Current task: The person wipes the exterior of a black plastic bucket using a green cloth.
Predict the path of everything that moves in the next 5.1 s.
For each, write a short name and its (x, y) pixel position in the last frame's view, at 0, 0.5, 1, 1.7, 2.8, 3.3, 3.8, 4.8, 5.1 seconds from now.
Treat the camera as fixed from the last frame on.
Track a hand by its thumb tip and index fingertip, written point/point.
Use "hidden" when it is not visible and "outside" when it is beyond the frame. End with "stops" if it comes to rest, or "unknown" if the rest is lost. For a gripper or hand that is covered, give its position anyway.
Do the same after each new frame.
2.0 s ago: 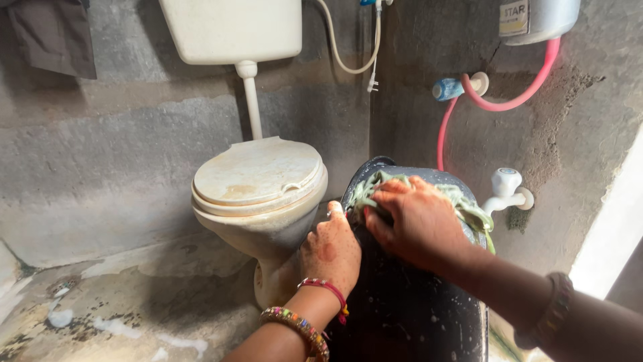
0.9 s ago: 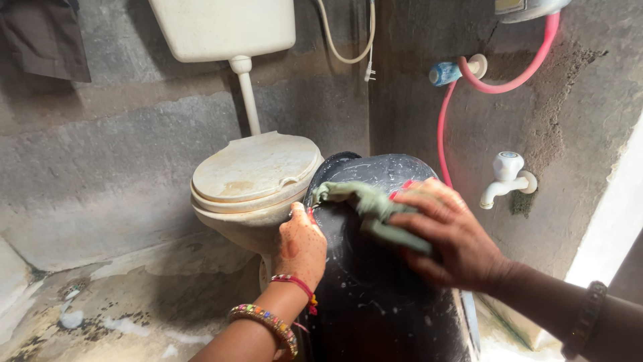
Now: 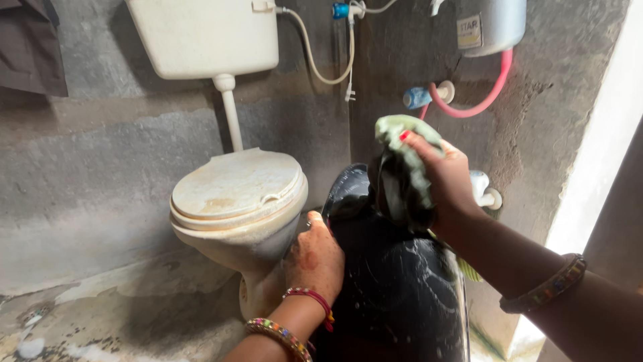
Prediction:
black plastic bucket: (394, 277) (394, 279) (387, 276) (392, 271) (389, 274) (375, 282) (389, 309) (417, 311) (413, 302)
green cloth: (404, 171) (395, 219) (364, 224) (336, 223) (369, 205) (381, 225) (386, 231) (383, 248) (448, 242)
left hand: (318, 231)/(312, 224) (330, 224)/(320, 224) (324, 228)/(314, 226) (322, 211)/(329, 223) (318, 220)/(313, 210) (313, 222)/(307, 222) (309, 258)/(303, 264) (351, 270)/(340, 268) (342, 259)/(334, 261)
right hand: (409, 138)/(397, 133) (400, 195)/(395, 191) (369, 269)/(365, 249) (332, 277)/(320, 257) (366, 223)/(375, 213) (384, 239)/(385, 223) (375, 245)/(384, 229) (382, 253)/(391, 250) (465, 220)/(465, 217)

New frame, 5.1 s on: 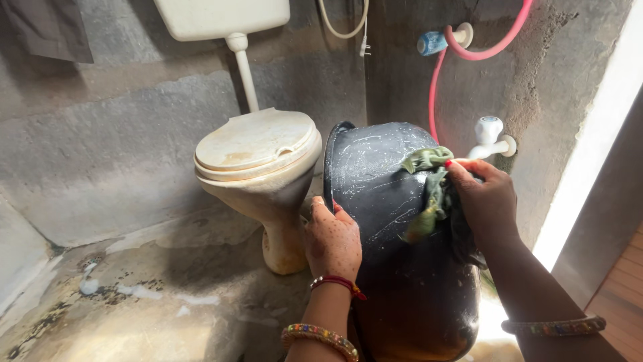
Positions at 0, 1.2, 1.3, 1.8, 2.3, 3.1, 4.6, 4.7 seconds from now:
green cloth: (436, 186) (391, 181) (387, 181) (396, 178) (435, 184) (414, 175) (392, 171) (384, 190)
left hand: (337, 204)/(330, 208) (332, 211)/(328, 214) (332, 213)/(327, 213) (336, 207)/(327, 206) (340, 208)/(332, 208) (338, 208)/(326, 205) (324, 202)/(328, 211) (326, 202)/(327, 208)
right hand: (451, 164)/(453, 163) (356, 225)/(360, 205) (360, 223)/(368, 201) (375, 207)/(385, 192) (446, 175)/(455, 169) (413, 187)/(417, 179) (373, 199)/(376, 186) (341, 216)/(336, 200)

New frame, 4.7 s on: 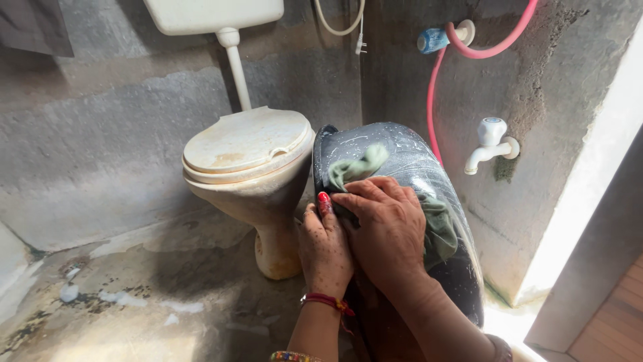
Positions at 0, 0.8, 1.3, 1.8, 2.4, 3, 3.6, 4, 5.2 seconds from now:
green cloth: (387, 186) (378, 180) (435, 175) (415, 165) (402, 192) (424, 190) (431, 180) (398, 195) (428, 174)
left hand: (324, 199)/(324, 205) (331, 200)/(334, 207) (330, 196)/(334, 210) (336, 203)/(329, 213) (321, 199)/(326, 209) (320, 195)/(325, 207) (327, 200)/(332, 215) (334, 201)/(340, 217) (317, 204)/(324, 223)
right hand: (340, 215)/(335, 197) (340, 212)/(342, 194) (442, 173)/(453, 171) (365, 190)/(378, 170) (347, 218)/(353, 196) (429, 182)/(441, 177) (433, 169)/(438, 167) (348, 224)/(353, 203) (431, 171)/(435, 169)

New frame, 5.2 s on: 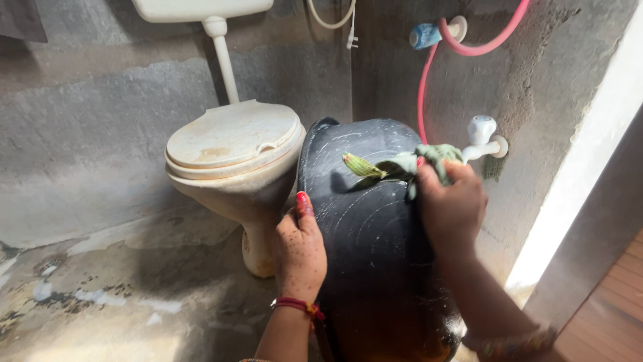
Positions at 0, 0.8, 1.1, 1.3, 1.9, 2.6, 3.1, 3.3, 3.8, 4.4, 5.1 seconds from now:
black plastic bucket: (380, 243) (372, 226) (365, 224) (366, 227) (373, 220) (385, 220) (407, 234) (417, 225) (401, 237) (407, 237) (424, 246)
green cloth: (417, 167) (400, 153) (374, 178) (376, 184) (395, 159) (414, 149) (404, 137) (411, 125) (391, 135) (404, 140) (412, 142)
left hand: (303, 197)/(311, 216) (312, 197)/(302, 215) (311, 144)/(295, 173) (308, 150)/(294, 165) (306, 186)/(310, 206) (303, 145)/(309, 165) (328, 137)/(333, 156) (353, 136)/(345, 155) (329, 150)/(322, 165) (335, 148)/(331, 164) (332, 143)/(332, 161)
right hand: (420, 163)/(424, 162) (382, 168)/(397, 149) (367, 207)/(376, 184) (376, 213)/(385, 191) (385, 142)/(399, 132) (401, 142)/(411, 124) (355, 177)/(353, 153) (393, 145)/(402, 129) (367, 179)/(367, 159) (363, 180)/(364, 157) (374, 171)/(381, 154)

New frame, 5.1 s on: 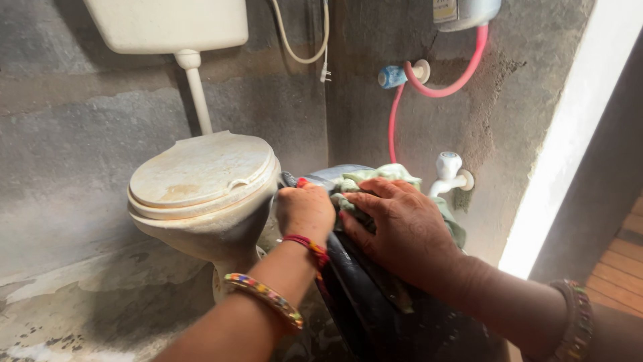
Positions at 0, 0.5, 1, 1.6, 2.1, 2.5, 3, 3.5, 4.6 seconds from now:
black plastic bucket: (400, 284) (403, 276) (404, 274) (409, 278) (408, 286) (409, 273) (404, 271) (404, 275) (398, 258)
green cloth: (382, 187) (395, 199) (412, 193) (397, 201) (395, 195) (418, 195) (400, 199) (398, 187) (411, 190)
left hand: (308, 183)/(308, 200) (307, 182)/(302, 199) (312, 180)/(302, 197) (326, 178)/(310, 192) (319, 177)/(313, 192) (319, 175)/(312, 191) (326, 181)/(311, 195) (336, 189)/(319, 190) (318, 187)/(301, 189)
right hand: (348, 216)/(354, 197) (392, 180)/(401, 175) (404, 173)/(417, 171) (393, 186)/(404, 177) (361, 218)/(370, 191) (409, 176)/(426, 174) (393, 188)/(404, 177) (354, 238)/(358, 204) (414, 176)/(427, 174)

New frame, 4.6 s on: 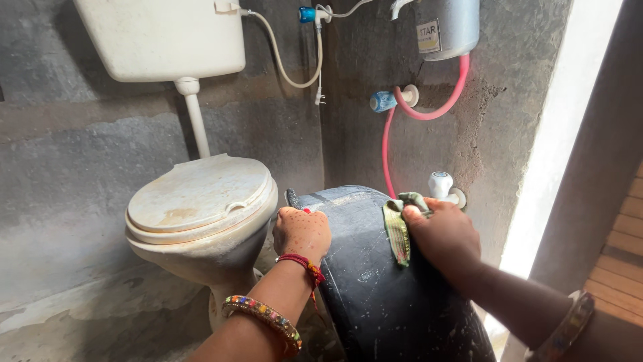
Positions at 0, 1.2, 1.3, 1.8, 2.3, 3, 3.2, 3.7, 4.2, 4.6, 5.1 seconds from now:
black plastic bucket: (392, 287) (399, 297) (398, 297) (387, 305) (390, 308) (391, 312) (398, 310) (384, 307) (395, 301) (393, 315) (389, 314)
green cloth: (402, 219) (374, 217) (378, 216) (375, 221) (386, 217) (383, 224) (367, 216) (387, 234) (390, 222) (360, 230) (372, 224)
left hand: (312, 216)/(296, 217) (320, 213)/(300, 217) (316, 214)/(297, 219) (312, 211)/(298, 220) (326, 208)/(304, 214) (318, 210)/(311, 218) (315, 212)/(307, 224) (312, 212)/(299, 223) (311, 212)/(294, 218) (309, 204)/(303, 217) (313, 205)/(308, 206)
right hand: (405, 206)/(417, 204) (375, 215)/(385, 201) (379, 208)/(393, 197) (354, 264)/(358, 241) (355, 245)/(364, 223) (348, 267)/(354, 239) (353, 238)/(360, 222) (352, 267)/(359, 242) (390, 221)/(402, 208) (339, 260)/(345, 234) (364, 245)/(375, 223)

